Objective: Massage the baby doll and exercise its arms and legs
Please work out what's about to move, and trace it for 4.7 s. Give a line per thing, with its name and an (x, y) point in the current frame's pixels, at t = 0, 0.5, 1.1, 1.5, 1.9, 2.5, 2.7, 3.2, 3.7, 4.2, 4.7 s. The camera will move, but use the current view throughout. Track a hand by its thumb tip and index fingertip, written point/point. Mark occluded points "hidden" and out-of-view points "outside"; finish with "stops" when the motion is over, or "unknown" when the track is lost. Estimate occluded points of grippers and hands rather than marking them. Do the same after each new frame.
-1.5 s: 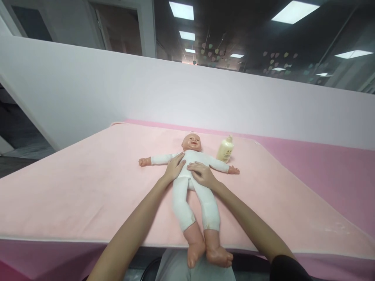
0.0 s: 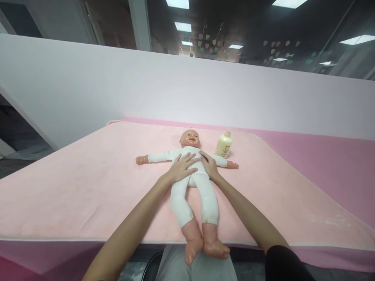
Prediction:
left hand: (198, 169)/(200, 160) (190, 160)/(183, 150) (182, 156)/(183, 150) (183, 157)/(183, 151) (182, 156)/(184, 152) (194, 166)/(198, 160) (193, 163)/(193, 153) (182, 157)/(184, 151) (190, 168)/(197, 169) (193, 163)/(192, 153) (189, 158)/(189, 151)
right hand: (201, 157)/(198, 152) (202, 157)/(198, 153) (188, 168)/(181, 166) (194, 159)/(193, 152) (203, 156)/(200, 152) (204, 157)/(200, 152) (204, 157)/(199, 153) (190, 164)/(184, 160) (200, 156)/(198, 151) (196, 166)/(191, 165) (193, 159)/(192, 152)

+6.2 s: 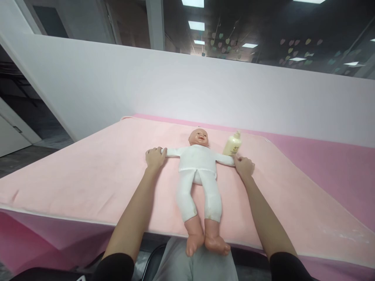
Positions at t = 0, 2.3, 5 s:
right hand: (233, 156)/(236, 161) (215, 159)/(225, 147) (233, 155)/(232, 155)

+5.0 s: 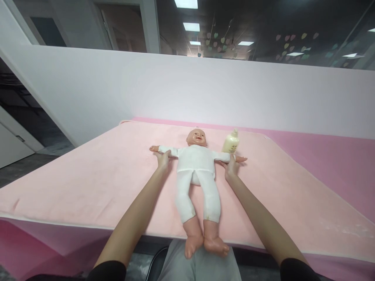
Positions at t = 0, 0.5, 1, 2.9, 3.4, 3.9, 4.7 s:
right hand: (231, 154)/(231, 154) (228, 154)/(240, 153) (217, 159)/(221, 145) (230, 154)/(241, 151) (232, 153)/(235, 151) (218, 159)/(221, 147) (216, 165)/(209, 154)

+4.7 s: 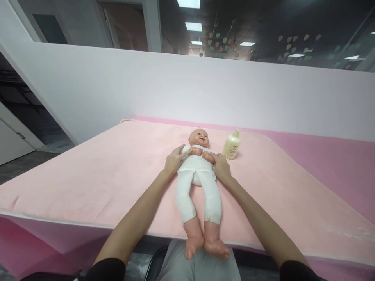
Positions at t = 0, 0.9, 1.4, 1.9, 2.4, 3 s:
left hand: (181, 156)/(191, 151) (181, 156)/(191, 148) (180, 156)/(184, 142) unknown
right hand: (217, 165)/(210, 154) (216, 164)/(210, 153) (217, 162)/(218, 151) unknown

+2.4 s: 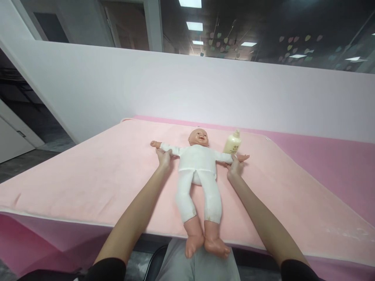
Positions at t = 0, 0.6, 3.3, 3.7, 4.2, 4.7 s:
right hand: (232, 155)/(239, 153) (215, 160)/(214, 150) (223, 154)/(230, 150) (216, 161)/(214, 153) (214, 160)/(212, 157) (216, 158)/(219, 155)

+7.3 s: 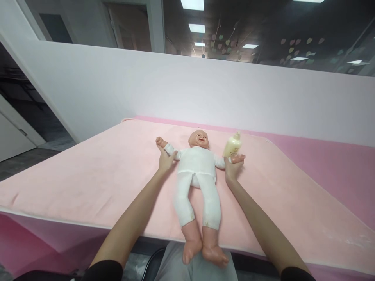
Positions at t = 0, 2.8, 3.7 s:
right hand: (226, 157)/(243, 154) (220, 159)/(225, 150) (216, 161)/(219, 154)

